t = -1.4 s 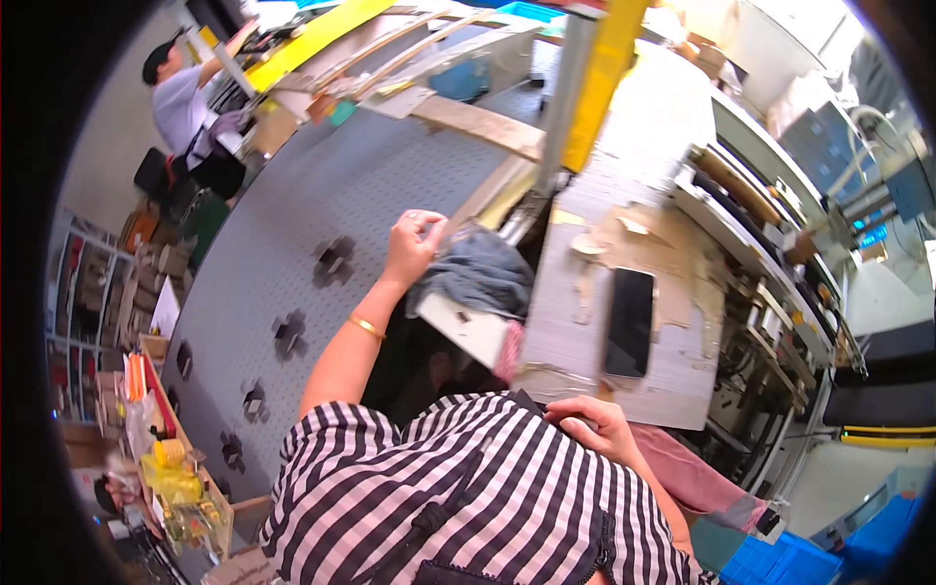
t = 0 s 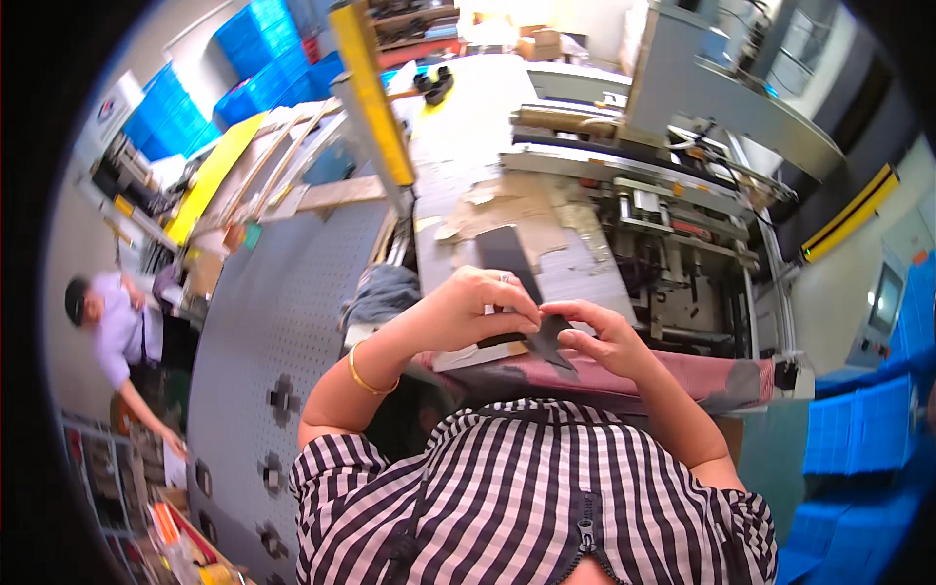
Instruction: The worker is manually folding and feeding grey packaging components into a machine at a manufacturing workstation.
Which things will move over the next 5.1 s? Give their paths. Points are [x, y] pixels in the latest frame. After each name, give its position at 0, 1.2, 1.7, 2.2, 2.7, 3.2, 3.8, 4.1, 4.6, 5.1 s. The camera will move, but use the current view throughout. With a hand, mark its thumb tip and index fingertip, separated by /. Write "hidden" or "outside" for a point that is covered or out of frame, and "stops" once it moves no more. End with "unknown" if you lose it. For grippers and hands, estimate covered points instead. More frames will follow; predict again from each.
small box with grey paper flaps: [548, 336] [657, 104] hidden hidden hidden hidden hidden hidden hidden hidden
small box with grey paper flaps: [282, 399] [282, 399] [282, 399] [293, 341] [283, 389] [577, 302] [677, 129] [685, 79] hidden hidden
small box with grey paper flaps: [272, 471] [272, 471] [272, 471] [272, 471] [272, 471] [272, 471] [272, 471] [272, 471] [272, 471] [273, 351]
left hand: [528, 331]/[534, 322] [658, 96]/[645, 51] [344, 280]/[345, 283] [318, 336]/[318, 339] [386, 335]/[390, 319] [548, 309]/[548, 292] [616, 172]/[625, 138] [647, 91]/[645, 56] [508, 209]/[507, 192] [311, 352]/[298, 341]
right hand: [560, 339]/[547, 311] [691, 75]/[695, 63] [489, 378]/[474, 370] [380, 389]/[368, 383] [426, 293]/[410, 276] [591, 299]/[581, 256] [656, 176]/[666, 139] [665, 97]/[671, 73] [555, 322]/[544, 318] [377, 388]/[372, 389]

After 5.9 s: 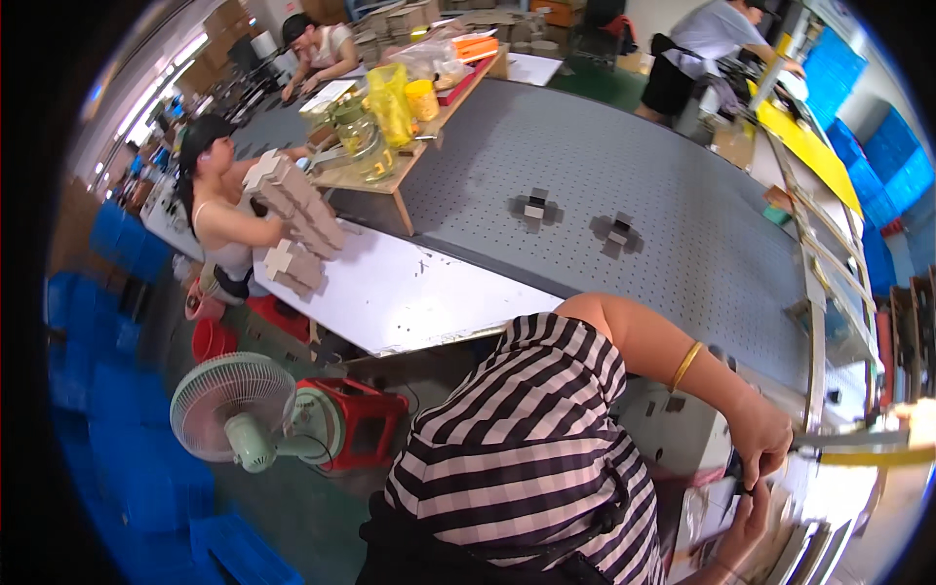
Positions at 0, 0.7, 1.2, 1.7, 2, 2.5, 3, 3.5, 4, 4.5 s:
small box with grey paper flaps: [740, 475] outside outside hidden hidden hidden hidden hidden hidden hidden
small box with grey paper flaps: [617, 233] [617, 233] [617, 233] [617, 233] [617, 233] [686, 283] [750, 389] outside outside hidden
left hand: [743, 489]/[748, 474] outside outside outside [736, 342]/[738, 338] [690, 292]/[690, 292] [753, 396]/[755, 390] outside/[716, 584] outside unknown
right hand: [743, 499]/[755, 482] outside outside outside [680, 528]/[682, 512] [688, 388]/[685, 370] [760, 406]/[763, 386] outside/[729, 578] outside unknown

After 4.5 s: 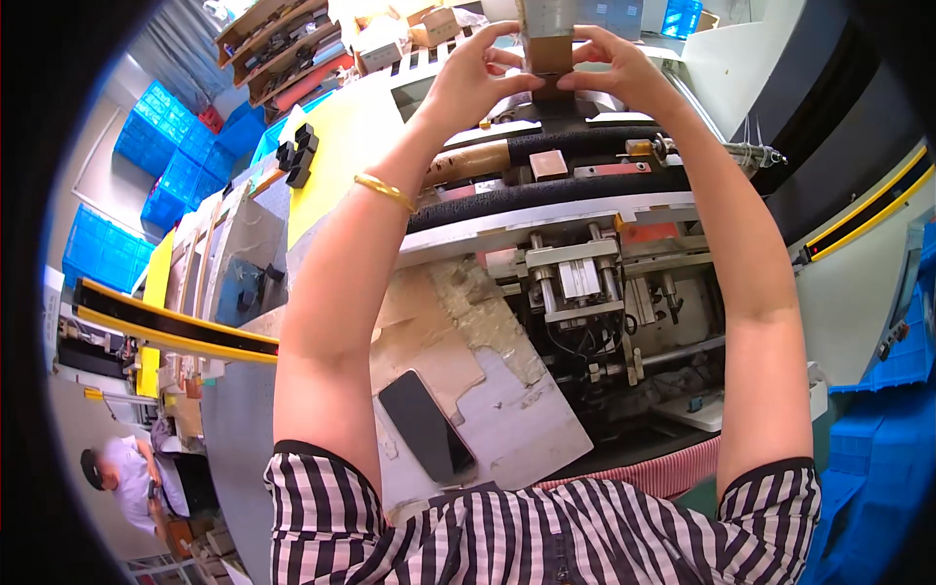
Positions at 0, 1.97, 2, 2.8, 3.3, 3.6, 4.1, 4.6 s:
small box with grey paper flaps: hidden [444, 535] [459, 523] [549, 151] hidden hidden hidden hidden
small black box: hidden hidden hidden hidden hidden hidden [446, 550] outside
left hand: [539, 82]/[516, 25] [442, 521]/[438, 506] [452, 511]/[448, 494] [509, 136]/[498, 86] [498, 279]/[505, 227] [484, 454]/[494, 440] [429, 563]/[430, 518] outside
right hand: [565, 76]/[560, 35] [480, 497]/[460, 468] [492, 492]/[474, 460] [561, 131]/[557, 102] [642, 336]/[662, 280] [778, 389]/[798, 371] [469, 553]/[404, 541] outside

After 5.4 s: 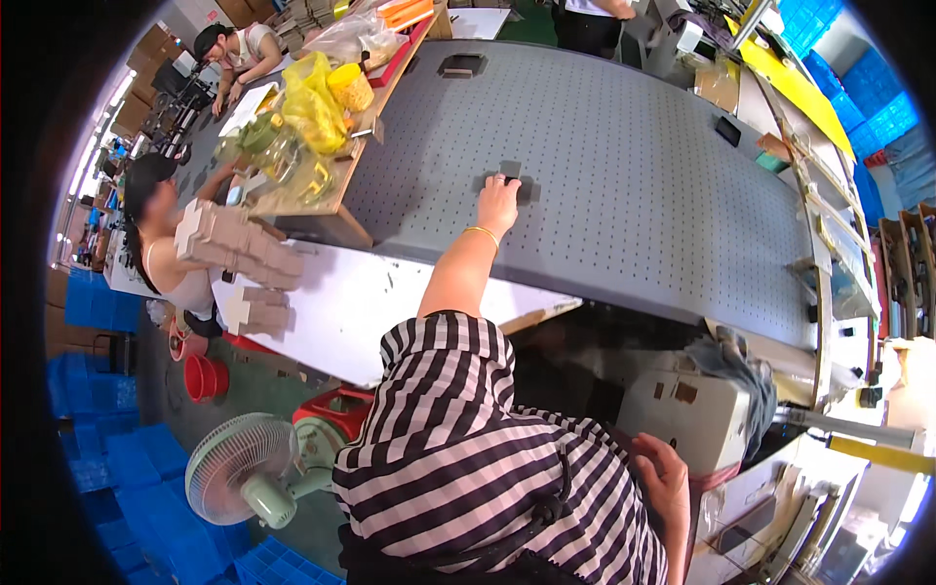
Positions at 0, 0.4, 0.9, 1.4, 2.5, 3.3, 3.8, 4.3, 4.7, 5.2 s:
small box with grey paper flaps: [510, 184] [523, 180] [806, 499] hidden hidden hidden hidden hidden hidden hidden
small box with grey paper flaps: hidden hidden hidden hidden [626, 332] [403, 170] [622, 216] outside outside outside
left hand: [513, 200]/[517, 189] [522, 196]/[520, 194] [748, 441]/[753, 434] outside [775, 524]/[783, 520] [402, 187]/[402, 180] [634, 233]/[632, 229] [747, 573]/[749, 570] outside outside
right hand: [639, 460]/[643, 437] [641, 416]/[649, 393] [758, 477]/[780, 454] outside [728, 564]/[725, 556] [616, 323]/[606, 306] [686, 376]/[686, 354] [725, 570]/[741, 560] outside outside

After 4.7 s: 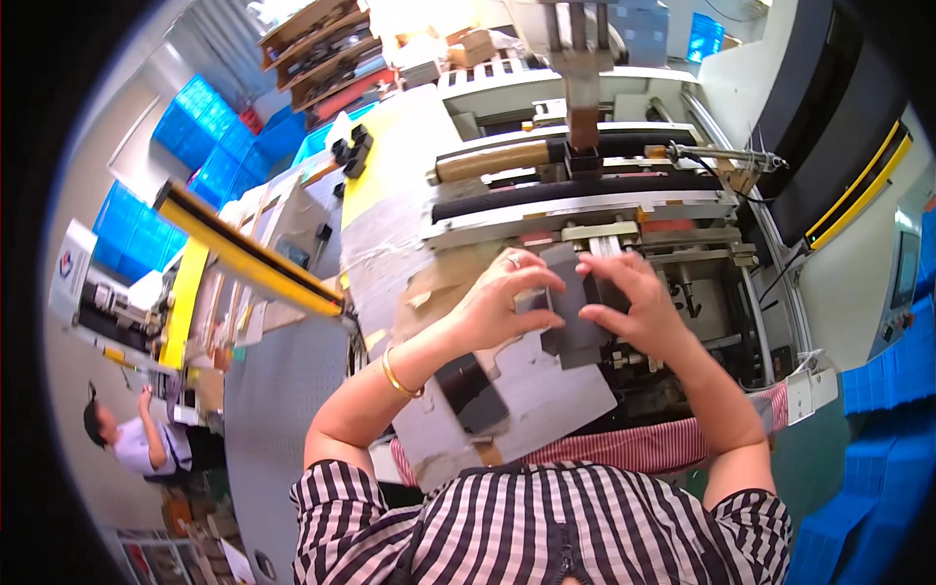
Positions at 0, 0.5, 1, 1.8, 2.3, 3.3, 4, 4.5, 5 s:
small box with grey paper flaps: [570, 304] [584, 101] hidden hidden hidden hidden hidden hidden hidden
small box with grey paper flaps: outside outside outside outside [281, 536] [582, 195] hidden hidden hidden
left hand: [553, 318]/[559, 286] [576, 97]/[562, 50] [368, 371]/[367, 355] outside [299, 511]/[296, 506] [558, 208]/[559, 168] [448, 299]/[448, 274] [346, 581]/[347, 582] outside
right hand: [590, 312]/[587, 255] [599, 88]/[597, 57] outside outside outside [594, 196]/[589, 155] [524, 371]/[521, 360] [496, 356]/[511, 299] [559, 303]/[578, 274]

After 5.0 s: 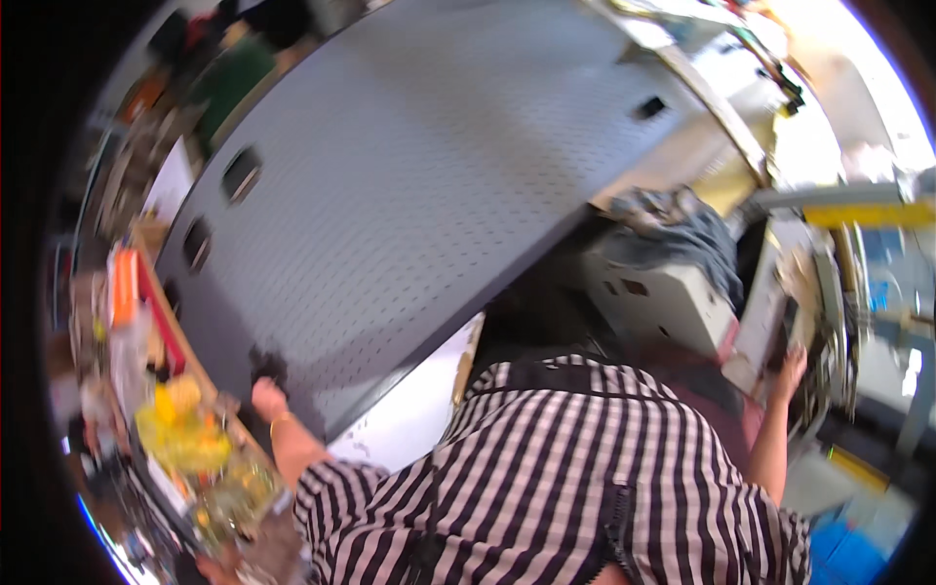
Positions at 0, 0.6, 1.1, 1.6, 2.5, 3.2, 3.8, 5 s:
small box with grey paper flaps: [268, 371] [799, 405] [842, 441] [874, 334] hidden hidden hidden hidden
small box with grey paper flaps: hidden hidden hidden hidden [265, 413] [271, 374] [805, 402] hidden
left hand: [267, 381]/[268, 376] [738, 344]/[747, 336] [813, 414]/[818, 410] [876, 315]/[886, 302] [401, 236]/[399, 236] [286, 362]/[286, 360] [774, 362]/[779, 355] [879, 329]/[898, 299]
right hand: [796, 350]/[801, 345] [778, 380]/[794, 365] [805, 418]/[816, 398] [878, 333]/[883, 323] [743, 363]/[730, 387] [563, 334]/[575, 331] [775, 370]/[789, 346] [900, 351]/[906, 343]

